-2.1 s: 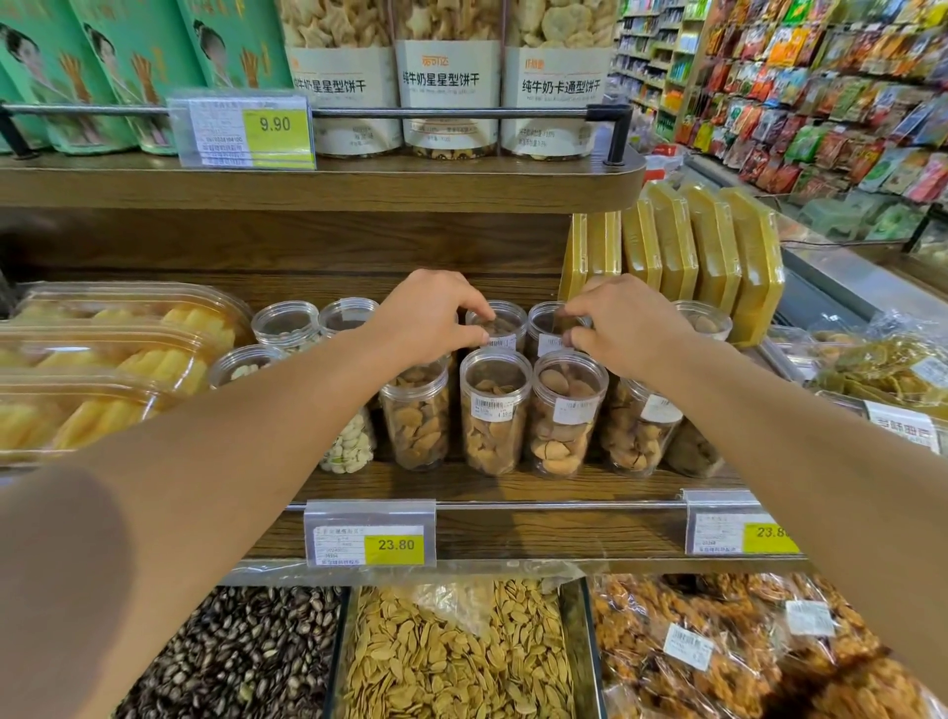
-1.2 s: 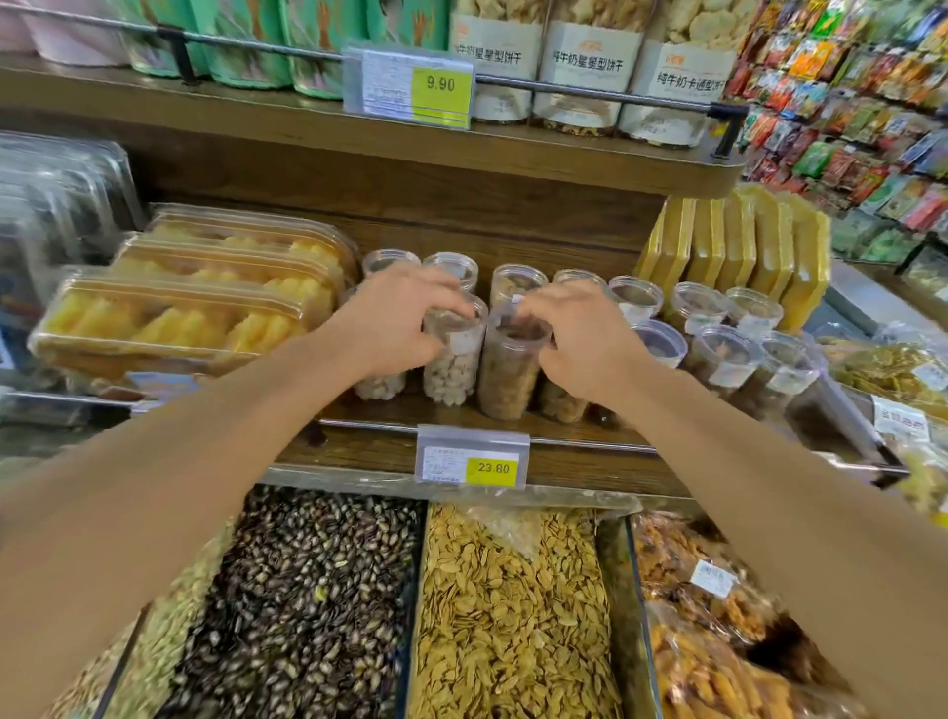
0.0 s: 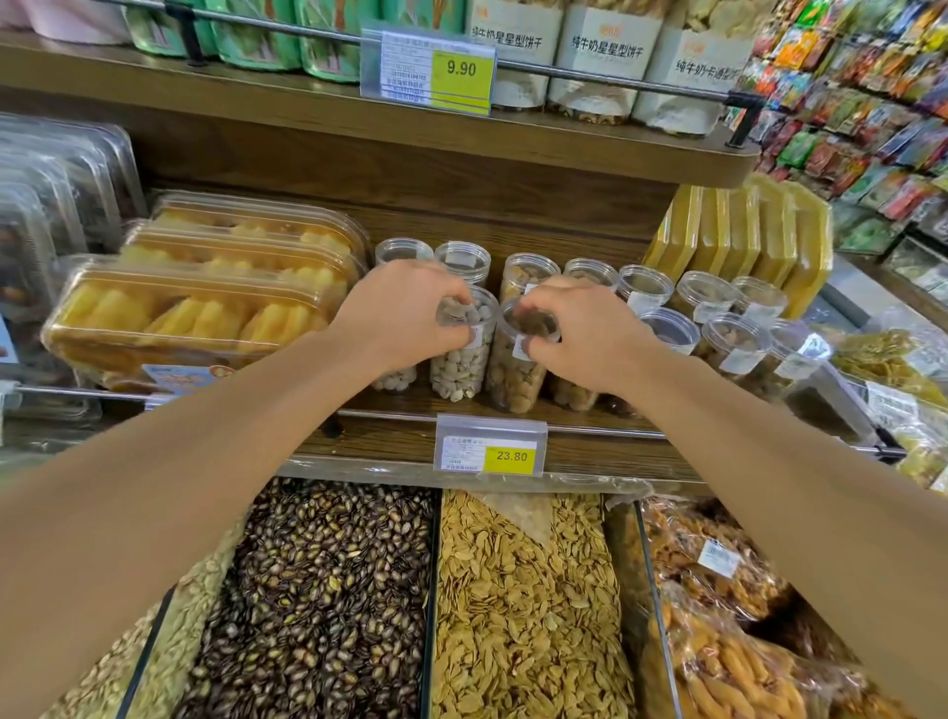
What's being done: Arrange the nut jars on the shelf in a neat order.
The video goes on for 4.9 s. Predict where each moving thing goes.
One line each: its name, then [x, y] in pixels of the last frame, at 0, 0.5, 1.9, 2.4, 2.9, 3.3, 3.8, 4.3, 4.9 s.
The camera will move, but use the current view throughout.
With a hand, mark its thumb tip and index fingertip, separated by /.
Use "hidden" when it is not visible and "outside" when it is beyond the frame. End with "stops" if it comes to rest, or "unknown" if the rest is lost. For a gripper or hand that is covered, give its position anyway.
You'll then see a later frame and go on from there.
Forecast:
clear jar of pale nuts: [394, 375] [394, 375] [394, 375] [394, 375] [394, 375] [395, 344] [400, 343] [399, 341] [392, 336]
left hand: [475, 321]/[471, 293] [472, 265]/[478, 247] [475, 266]/[487, 256] [467, 266]/[488, 256] [462, 244]/[476, 240] [422, 307]/[391, 300] [402, 318]/[397, 290] [392, 313]/[406, 288] [354, 261]/[359, 235]
right hand: [526, 335]/[515, 308] [560, 276]/[533, 258] [540, 276]/[535, 262] [528, 278]/[524, 256] [533, 265]/[523, 244] [449, 325]/[462, 297] [453, 325]/[456, 294] [455, 323]/[456, 295] [461, 264]/[413, 242]

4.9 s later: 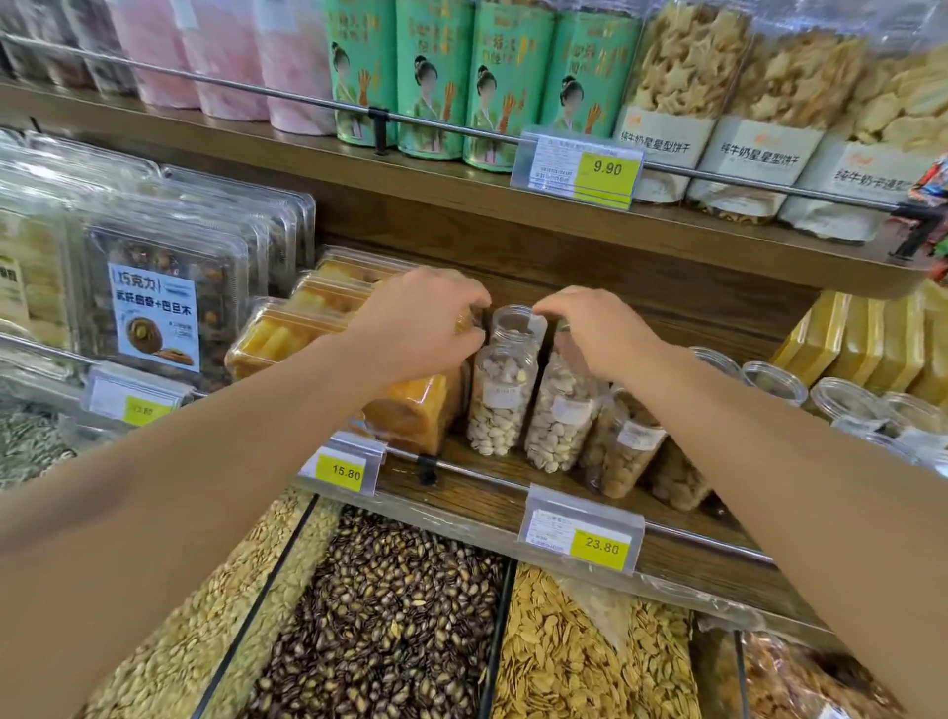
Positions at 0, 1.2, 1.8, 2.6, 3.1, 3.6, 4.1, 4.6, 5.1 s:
clear jar of pale nuts: [501, 397] [501, 397] [501, 397] [510, 402] [513, 358] [508, 357] [509, 384] stops
clear jar of white nuts: [561, 420] [561, 420] [561, 420] [563, 412] [575, 414] [569, 409] [553, 392] stops
clear jar of brown nuts: [622, 445] [622, 445] [622, 445] [622, 445] [623, 441] [618, 426] [635, 430] [632, 427] [629, 423]
clear jar of brown nuts: [681, 479] [681, 479] [681, 479] [681, 479] [738, 425] [718, 441] [700, 454] [693, 439] [689, 439]
left hand: [478, 327]/[485, 302] [479, 318]/[484, 297] [496, 344]/[499, 322] [516, 378]/[511, 358] [568, 413]/[583, 364] [560, 413]/[572, 370] [660, 414]/[668, 375] [656, 408]/[660, 357] [653, 409]/[646, 345]
right hand: [573, 338]/[529, 311] [537, 325]/[522, 312] [535, 327]/[533, 315] [575, 391]/[577, 362] [641, 423]/[637, 391] [653, 415]/[636, 382] [737, 444]/[734, 408] [691, 426]/[722, 369] [681, 425]/[700, 356]

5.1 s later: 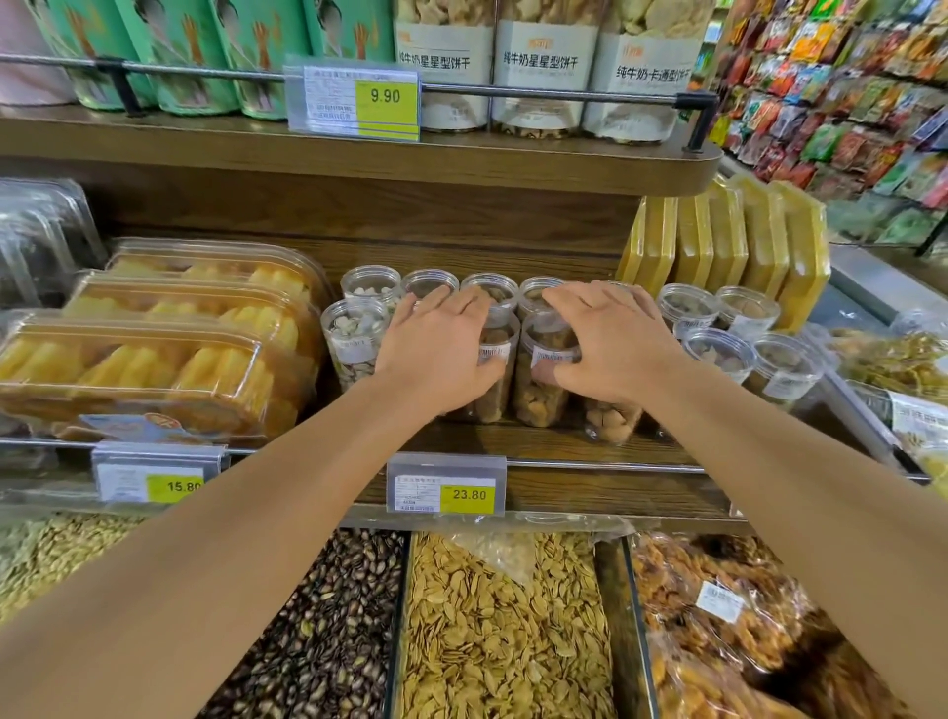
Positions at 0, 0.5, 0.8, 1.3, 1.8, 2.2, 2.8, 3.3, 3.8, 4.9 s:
clear jar of brown nuts: [490, 368] [497, 375] hidden hidden hidden hidden [498, 350] stops
clear jar of brown nuts: [544, 371] [547, 370] [557, 376] [559, 377] [556, 372] [555, 371] hidden hidden hidden [554, 410]
clear jar of brown nuts: [612, 415] [630, 403] [650, 391] [647, 387] [634, 380] [620, 377] [653, 380] [640, 379] [636, 378] [619, 380]
clear jar of round nuts: [717, 360] [717, 360] [702, 382] [678, 419] [686, 414] [685, 415] [695, 395] [686, 382] [664, 384] [678, 372]
clear jar of dark nuts: [781, 374] [781, 374] [781, 374] [781, 374] [781, 374] [781, 374] [742, 427] [740, 421] [777, 373] [715, 395]
clear jar of round nuts: [687, 308] [687, 308] [687, 308] [687, 308] [687, 308] [687, 308] [686, 306] [678, 304] [654, 302] [665, 301]
clear jar of dark nuts: [745, 311] [745, 311] [745, 311] [745, 311] [745, 311] [745, 311] [751, 305] [745, 305] [750, 309] [716, 303]
left hand: [503, 348]/[489, 284] [515, 355]/[510, 306] [566, 354]/[572, 319] [564, 352]/[571, 325] [567, 371]/[560, 292] [561, 366]/[555, 290] [646, 357]/[632, 290] [643, 358]/[621, 305] [641, 359]/[624, 297] [656, 348]/[615, 302]
right hand: [532, 358]/[544, 286] [584, 360]/[591, 319] [640, 369]/[634, 331] [643, 358]/[637, 322] [594, 370]/[623, 279] [583, 369]/[606, 282] [680, 377]/[704, 294] [659, 373]/[692, 289] [634, 371]/[662, 286] [704, 321]/[708, 295]

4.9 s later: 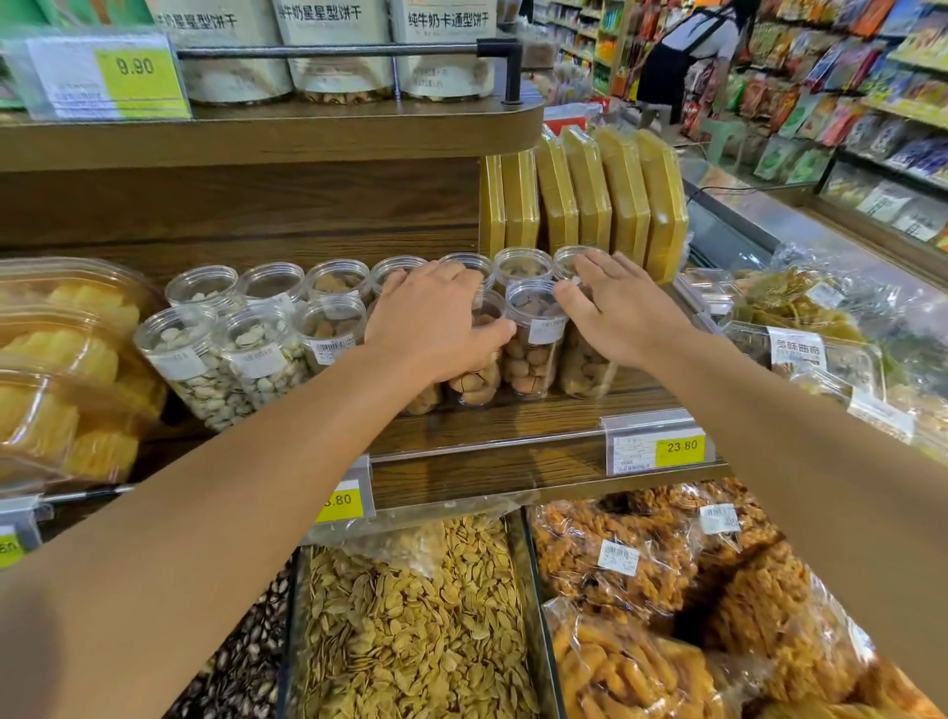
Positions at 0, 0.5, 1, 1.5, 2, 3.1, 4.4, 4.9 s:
clear jar of pale nuts: [193, 368] [193, 368] [193, 368] [193, 368] [193, 368] [169, 351] [160, 363] [149, 366]
clear jar of white nuts: [264, 359] [264, 359] [264, 359] [264, 359] [264, 359] [284, 379] [268, 369] [265, 370]
clear jar of brown nuts: [332, 335] [332, 335] [332, 335] [332, 335] [332, 335] [332, 335] [320, 372] [316, 372]
clear jar of brown nuts: [422, 396] [420, 396] [415, 375] hidden hidden [397, 367] hidden hidden
left hand: [511, 317]/[476, 274] [510, 316]/[478, 273] [448, 341]/[435, 284] [490, 331]/[485, 290] [485, 329]/[479, 288] [291, 358]/[287, 308] [246, 363]/[236, 325] [246, 361]/[233, 311]
right hand: [557, 282]/[575, 254] [555, 286]/[576, 255] [577, 325]/[576, 289] [622, 328]/[611, 302] [618, 329]/[615, 297] [408, 347]/[394, 314] [335, 346]/[323, 322] [329, 348]/[322, 308]

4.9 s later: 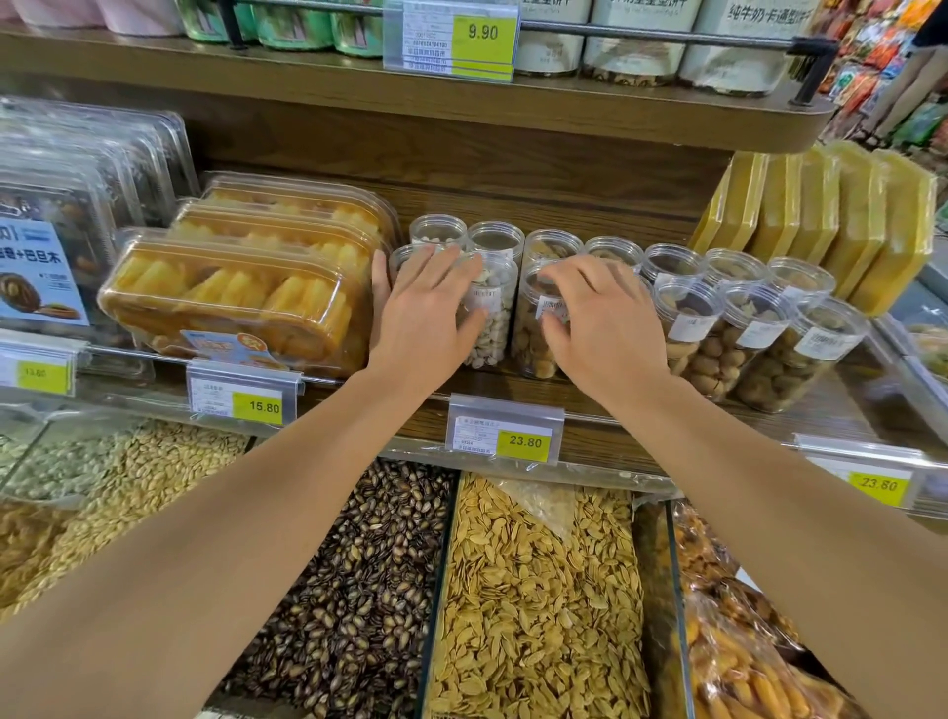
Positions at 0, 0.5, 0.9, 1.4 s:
left hand: [476, 303]/[474, 258] [483, 303]/[490, 251] [524, 326]/[531, 260] [568, 356]/[567, 280]
right hand: [553, 307]/[551, 270] [540, 337]/[559, 266] [614, 351]/[628, 283] [611, 360]/[641, 287]

